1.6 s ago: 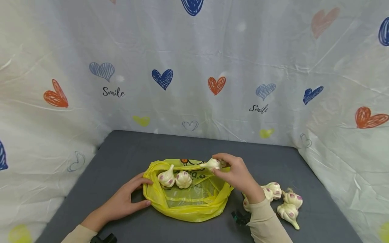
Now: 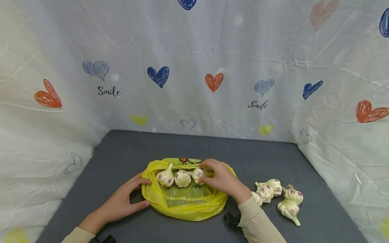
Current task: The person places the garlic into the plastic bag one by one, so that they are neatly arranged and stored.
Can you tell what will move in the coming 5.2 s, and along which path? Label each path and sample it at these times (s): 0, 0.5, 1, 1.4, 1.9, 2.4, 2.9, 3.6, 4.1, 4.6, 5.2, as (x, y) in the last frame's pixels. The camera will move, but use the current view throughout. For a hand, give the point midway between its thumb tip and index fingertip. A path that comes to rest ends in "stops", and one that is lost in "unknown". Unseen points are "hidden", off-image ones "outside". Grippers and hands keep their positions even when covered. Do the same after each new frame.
white garlic bulb with purple marks: (257, 198) (257, 198) (257, 198) (257, 198) (257, 198) (257, 198) (257, 198) (257, 198) (255, 208) stops
right hand: (196, 174) (197, 171) (199, 169) (204, 166) (222, 158) (229, 160) (245, 172) (247, 189) (244, 200) (241, 204) (243, 206)

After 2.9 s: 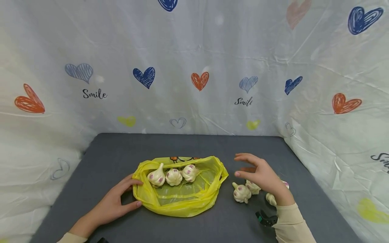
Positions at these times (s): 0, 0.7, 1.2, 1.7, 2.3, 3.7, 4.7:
white garlic bulb with purple marks: (242, 193) (242, 193) (240, 197) (239, 198) (240, 198) (224, 179) (206, 176)
right hand: (233, 167) (236, 183) (234, 194) (231, 198) (233, 200) (217, 179) (199, 178)

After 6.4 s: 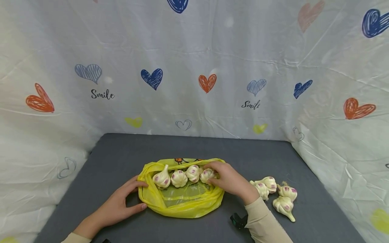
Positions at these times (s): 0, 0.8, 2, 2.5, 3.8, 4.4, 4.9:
white garlic bulb with purple marks: (261, 190) (261, 190) (261, 190) (261, 190) (258, 193) (258, 193) (253, 184)
right hand: (203, 175) (210, 169) (238, 171) (247, 179) (248, 192) (248, 190) (244, 182)

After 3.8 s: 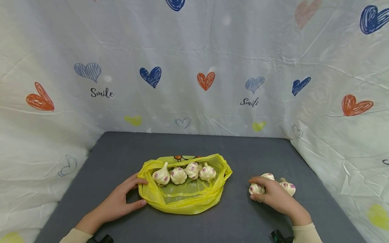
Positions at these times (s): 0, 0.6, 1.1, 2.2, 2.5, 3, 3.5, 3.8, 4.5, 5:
white garlic bulb with purple marks: (257, 190) (256, 189) (251, 181) (218, 173) (204, 174) (181, 183) (173, 189) (171, 192) (168, 197) (168, 196)
right hand: (247, 188) (247, 187) (243, 179) (208, 174) (196, 176) (173, 187) (164, 191) (162, 194) (159, 200) (161, 198)

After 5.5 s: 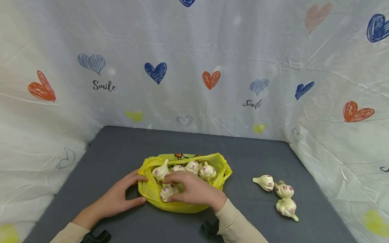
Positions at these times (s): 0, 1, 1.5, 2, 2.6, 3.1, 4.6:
right hand: (163, 192) (192, 169) (213, 161) (234, 159) (247, 163) (255, 169) (259, 181)

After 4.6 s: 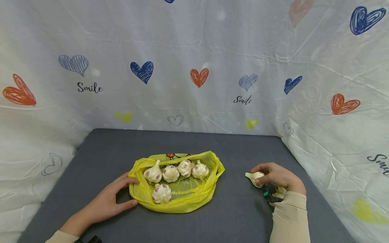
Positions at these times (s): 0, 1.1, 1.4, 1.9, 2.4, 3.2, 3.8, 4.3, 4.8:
white garlic bulb with purple marks: (257, 178) (251, 169) (249, 162) (242, 157) (233, 158) (212, 164) (194, 175) (181, 186) (174, 188)
right hand: (252, 177) (248, 167) (245, 161) (239, 155) (230, 157) (209, 162) (191, 174) (177, 187) (168, 191)

